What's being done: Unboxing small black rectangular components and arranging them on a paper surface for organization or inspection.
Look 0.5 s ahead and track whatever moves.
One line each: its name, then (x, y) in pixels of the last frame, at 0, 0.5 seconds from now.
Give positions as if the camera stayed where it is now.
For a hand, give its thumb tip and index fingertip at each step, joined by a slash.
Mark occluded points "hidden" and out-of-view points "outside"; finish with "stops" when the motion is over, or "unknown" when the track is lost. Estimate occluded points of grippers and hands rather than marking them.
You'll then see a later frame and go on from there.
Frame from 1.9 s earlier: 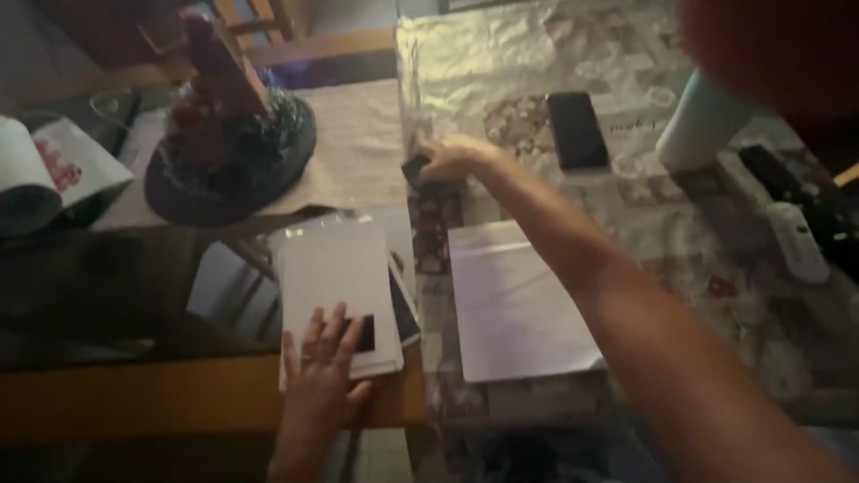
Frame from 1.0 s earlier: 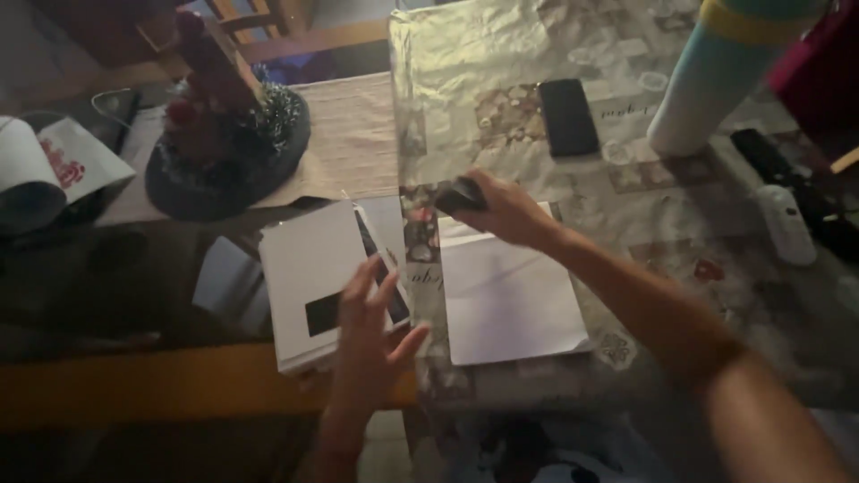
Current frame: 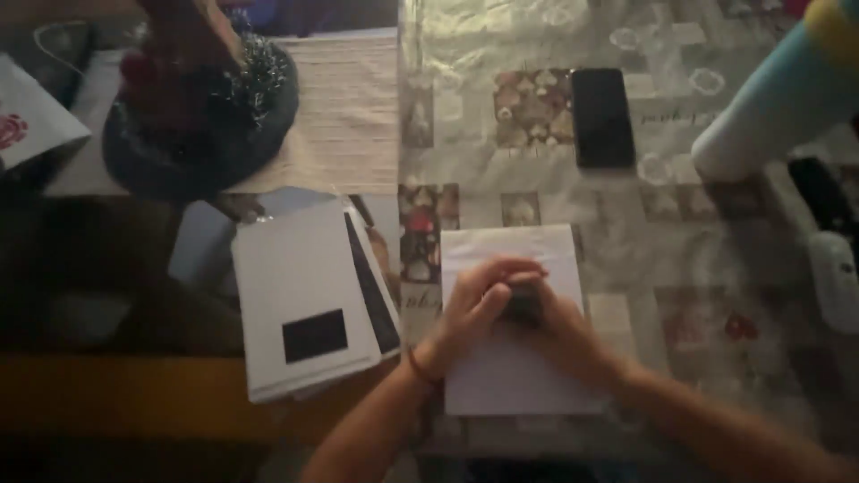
stack of black rectangular cards: (523, 303) (564, 296)
left hand: (516, 289)/(545, 264) (560, 280)/(575, 254)
right hand: (499, 323)/(511, 281) (532, 319)/(542, 281)

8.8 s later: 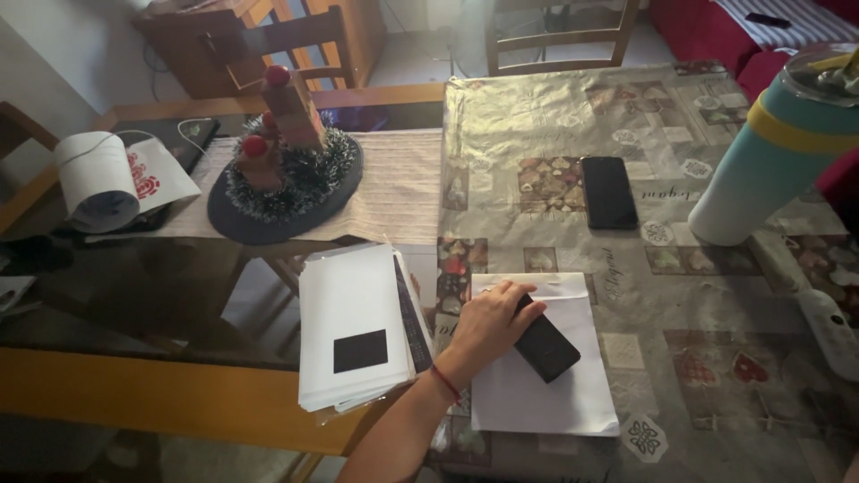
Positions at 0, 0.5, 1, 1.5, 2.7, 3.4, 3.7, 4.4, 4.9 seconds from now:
stack of black rectangular cards: (542, 342) (542, 342) (542, 342) (542, 342) (542, 342) (538, 336) (535, 339) (520, 341) (521, 335)
black remote control: hidden hidden hidden (749, 284) (833, 271) (842, 277) stops
left hand: (542, 304)/(535, 288) (541, 304)/(535, 289) (542, 303)/(534, 288) (542, 302)/(531, 288) (538, 308)/(532, 283) (531, 305)/(530, 277) (526, 298)/(527, 276) (518, 360)/(531, 285) (517, 360)/(535, 281)

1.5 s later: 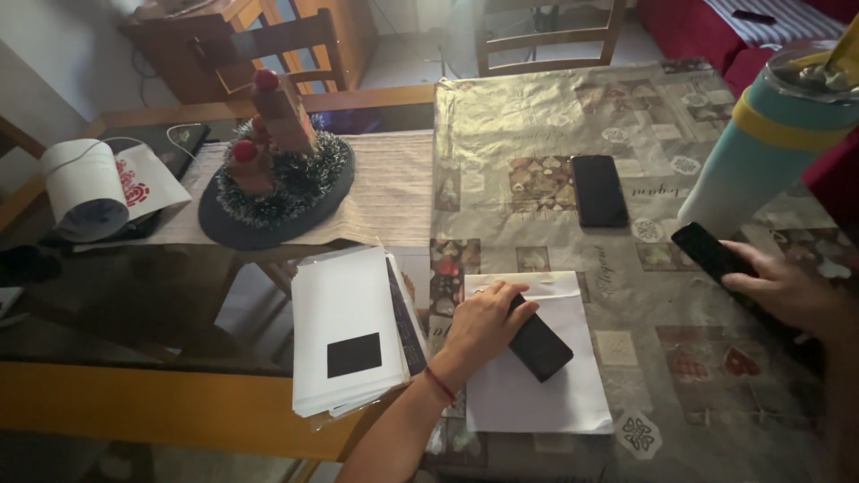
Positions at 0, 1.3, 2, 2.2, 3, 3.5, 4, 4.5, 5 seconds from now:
stack of black rectangular cards: (536, 341) (536, 341) (532, 337) (529, 341) (514, 343) (515, 337) (529, 304) (531, 294) (524, 306)
black remote control: (738, 282) (820, 268) (826, 274) stops
left hand: (535, 304)/(524, 289) (531, 310)/(525, 284) (525, 307)/(523, 279) (520, 299)/(520, 277) (512, 362)/(524, 286) (511, 362)/(527, 283) (512, 276)/(516, 266) (535, 301)/(531, 285) (521, 332)/(519, 267)
right hand: (722, 275)/(716, 246) (801, 277)/(783, 254) (545, 335)/(549, 295) (532, 350)/(534, 311) (518, 370)/(511, 314) (505, 368)/(505, 312) (529, 310)/(519, 285) (523, 316)/(536, 259) (519, 337)/(523, 293)

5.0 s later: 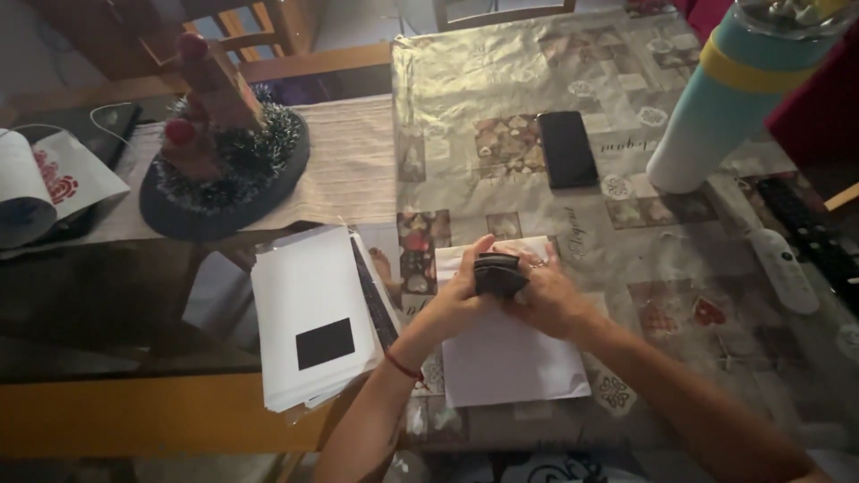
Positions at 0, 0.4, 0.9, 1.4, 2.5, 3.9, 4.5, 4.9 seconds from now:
stack of black rectangular cards: (499, 275) (495, 274) (498, 270) (504, 285) (486, 271) (473, 265) (443, 258) (445, 260)
black rectangular card: hidden hidden hidden hidden (524, 254) (517, 301) (517, 301) hidden
black rectangular card: hidden hidden hidden hidden hidden (488, 264) (527, 261) (504, 297)
left hand: (497, 302)/(491, 236) (503, 294)/(505, 254) (505, 296)/(501, 250) (522, 291)/(509, 262) (501, 259)/(491, 248) (501, 257)/(477, 248) (457, 249)/(439, 238) (460, 252)/(445, 240)
right hand: (497, 306)/(498, 261) (497, 299)/(493, 238) (496, 290)/(504, 235) (504, 277)/(501, 258) (534, 237)/(532, 256) (502, 281)/(512, 270) (530, 256)/(533, 265) (506, 304)/(501, 262)

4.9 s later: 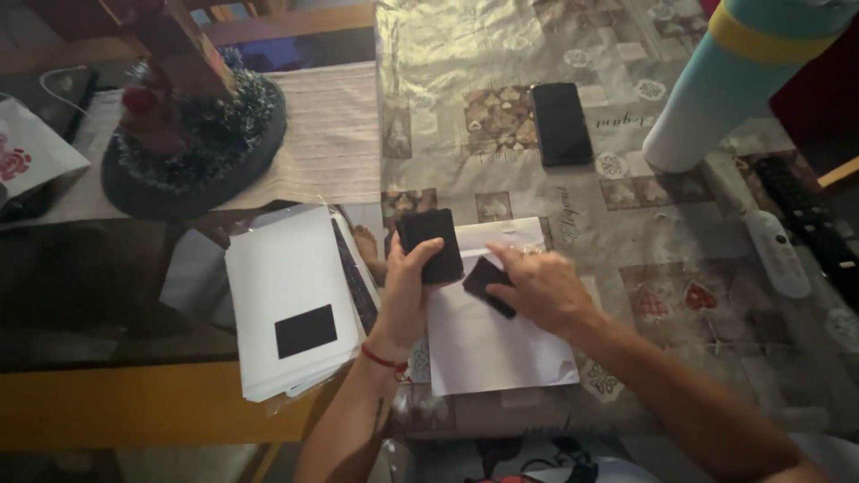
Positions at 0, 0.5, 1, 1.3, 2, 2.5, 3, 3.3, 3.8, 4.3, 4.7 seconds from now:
stack of black rectangular cards: (431, 247) (438, 251) (443, 257) (438, 254) (448, 257) (454, 260) (460, 264) (439, 251) stops
black rectangular card: (493, 284) (496, 261) (492, 261) (492, 257) (506, 254) (505, 266) (505, 266) (505, 266) hidden hidden hidden
black rectangular card: hidden hidden hidden hidden hidden hidden (485, 254) (515, 224) (501, 258) (499, 262) (495, 261)
left hand: (447, 239)/(431, 224) (452, 244)/(435, 227) (469, 250)/(445, 238) (458, 245)/(438, 232) (473, 251)/(450, 234) (488, 254)/(458, 236) (488, 251)/(466, 238) (458, 239)/(438, 229) (455, 241)/(432, 229) (463, 241)/(441, 233) (461, 241)/(440, 232)
right hand: (495, 292)/(490, 248) (503, 257)/(498, 224) (475, 297)/(491, 225) (488, 284)/(487, 225) (499, 267)/(514, 234) (500, 253)/(495, 244) (495, 255)/(498, 255) (525, 232)/(519, 219) (509, 268)/(502, 223) (504, 271)/(505, 227) (481, 290)/(492, 217)

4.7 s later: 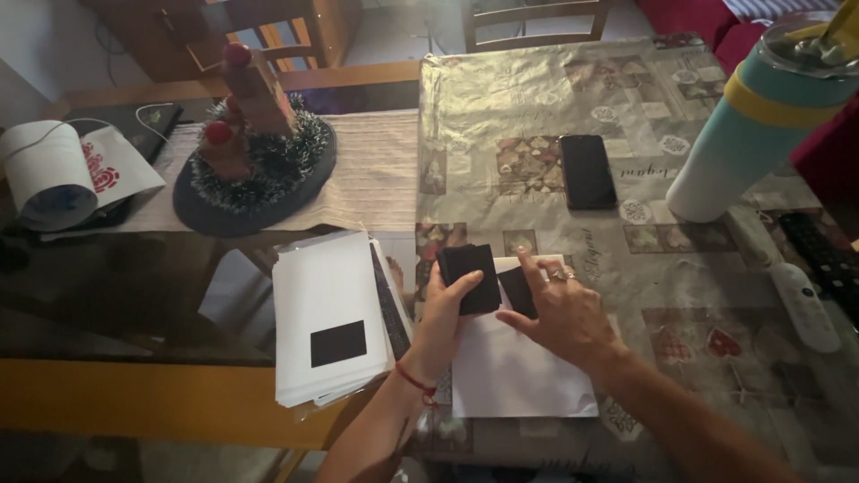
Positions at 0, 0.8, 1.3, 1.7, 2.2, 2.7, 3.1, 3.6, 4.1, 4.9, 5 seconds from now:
black rectangular card: hidden hidden (502, 287) (508, 286) (526, 293) (524, 294) (523, 295) (522, 298) (524, 300) (519, 314) (519, 314)
left hand: (488, 268)/(468, 260) (495, 273)/(473, 260) (510, 282)/(487, 267) (510, 277)/(488, 263) (487, 267)/(466, 258) (506, 271)/(483, 258) (511, 276)/(487, 259) (501, 268)/(479, 256) (500, 269)/(480, 256) (506, 278)/(485, 264) (508, 279)/(487, 264)
right hand: (503, 318)/(518, 250) (512, 301)/(518, 259) (510, 297)/(520, 292) (514, 299)/(527, 295) (532, 293)/(550, 307) (536, 299)/(536, 258) (530, 306)/(530, 275) (512, 322)/(516, 271) (524, 335)/(510, 279) (503, 293)/(519, 287) (507, 285)/(526, 290)

